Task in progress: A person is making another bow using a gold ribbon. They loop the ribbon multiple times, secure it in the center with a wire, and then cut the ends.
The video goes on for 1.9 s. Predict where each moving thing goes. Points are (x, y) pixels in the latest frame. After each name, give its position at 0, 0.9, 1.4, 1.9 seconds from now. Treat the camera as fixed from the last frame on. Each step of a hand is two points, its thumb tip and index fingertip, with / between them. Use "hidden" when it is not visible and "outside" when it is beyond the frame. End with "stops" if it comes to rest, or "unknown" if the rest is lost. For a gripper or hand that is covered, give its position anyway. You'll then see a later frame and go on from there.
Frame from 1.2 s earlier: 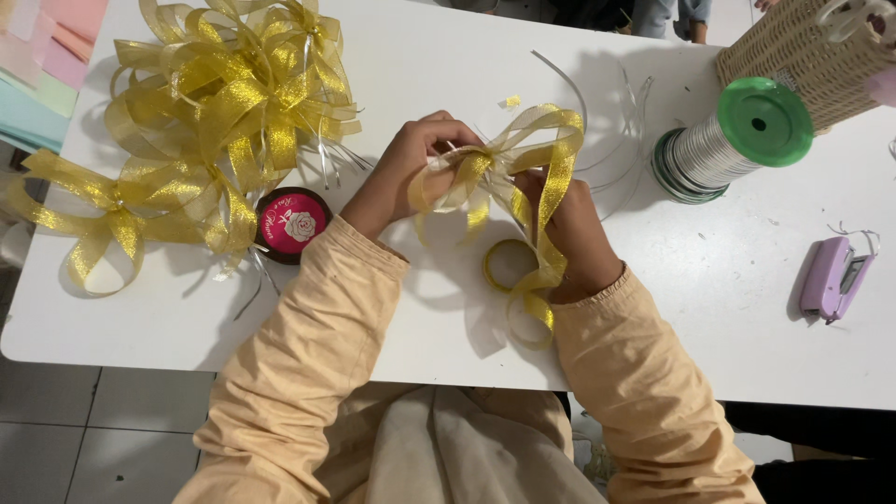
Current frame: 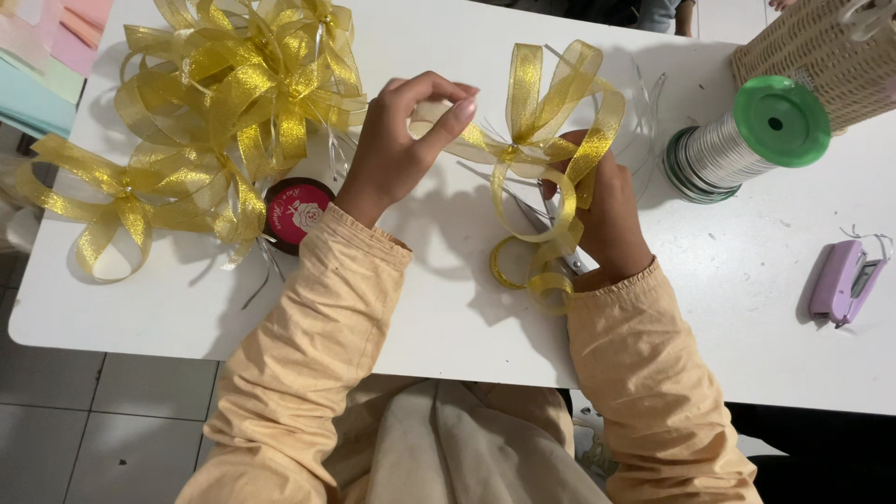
gold ribbon bow with wire tie: (529, 147) (501, 123) (505, 127) (533, 153)
left hand: (474, 111)/(469, 112) (480, 111)/(468, 120) (491, 123)/(480, 117) (505, 146)/(525, 129)
right hand: (545, 180)/(561, 152) (594, 141)/(589, 154) (563, 157)/(563, 140) (585, 141)/(594, 134)

